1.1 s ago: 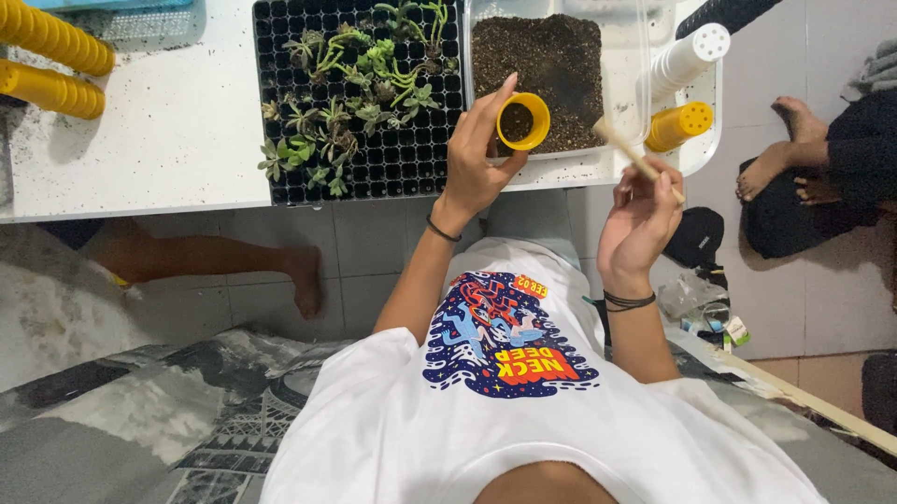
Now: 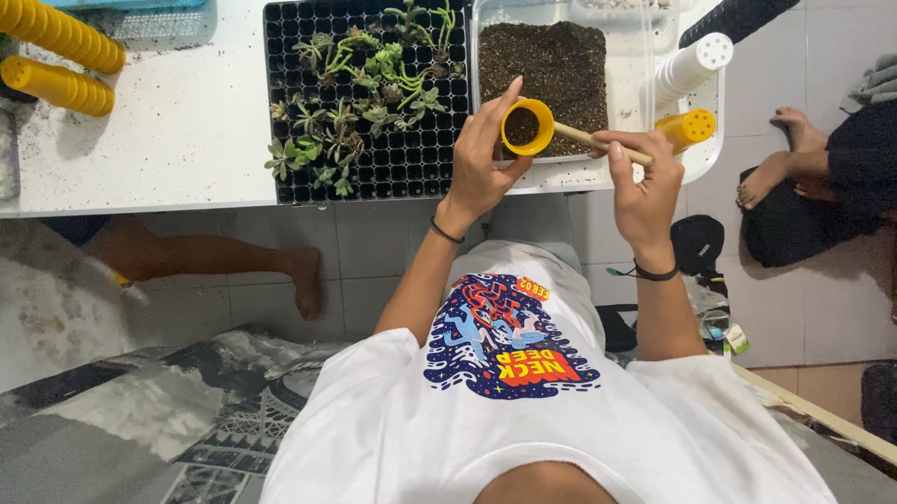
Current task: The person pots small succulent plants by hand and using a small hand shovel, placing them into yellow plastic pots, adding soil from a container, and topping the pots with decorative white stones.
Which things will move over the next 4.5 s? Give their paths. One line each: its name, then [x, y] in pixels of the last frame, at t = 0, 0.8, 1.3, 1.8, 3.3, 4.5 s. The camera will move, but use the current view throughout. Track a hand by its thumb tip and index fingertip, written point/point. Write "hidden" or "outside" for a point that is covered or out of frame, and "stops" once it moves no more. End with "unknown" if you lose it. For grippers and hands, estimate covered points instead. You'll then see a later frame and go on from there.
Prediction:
small hand shovel with wooden handle: [582, 136] [676, 118] [692, 114] [699, 115] [626, 138] [611, 139]
right hand: [613, 143]/[597, 135] [739, 126]/[719, 128] [765, 118]/[736, 122] [773, 121]/[750, 128] [686, 163]/[668, 154] [660, 140]/[639, 142]

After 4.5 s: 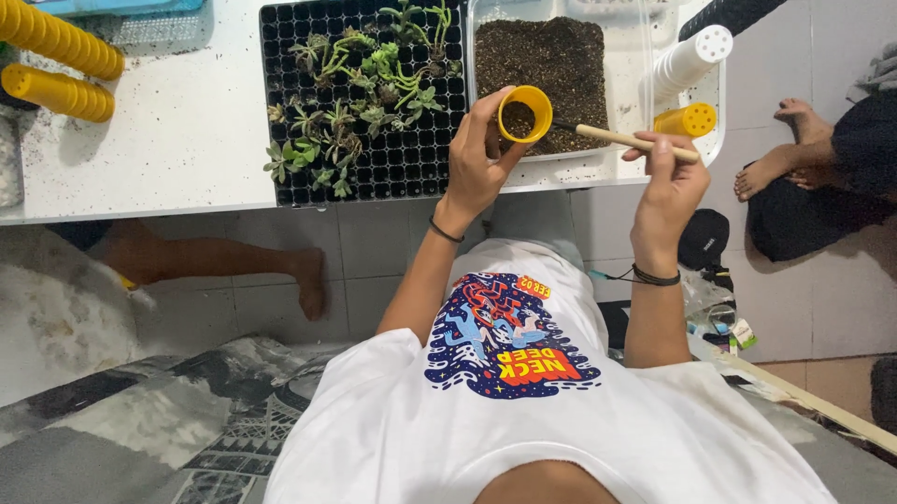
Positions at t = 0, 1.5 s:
small hand shovel with wooden handle: [611, 136] [602, 166]
right hand: [661, 136]/[640, 139] [658, 199]/[640, 190]

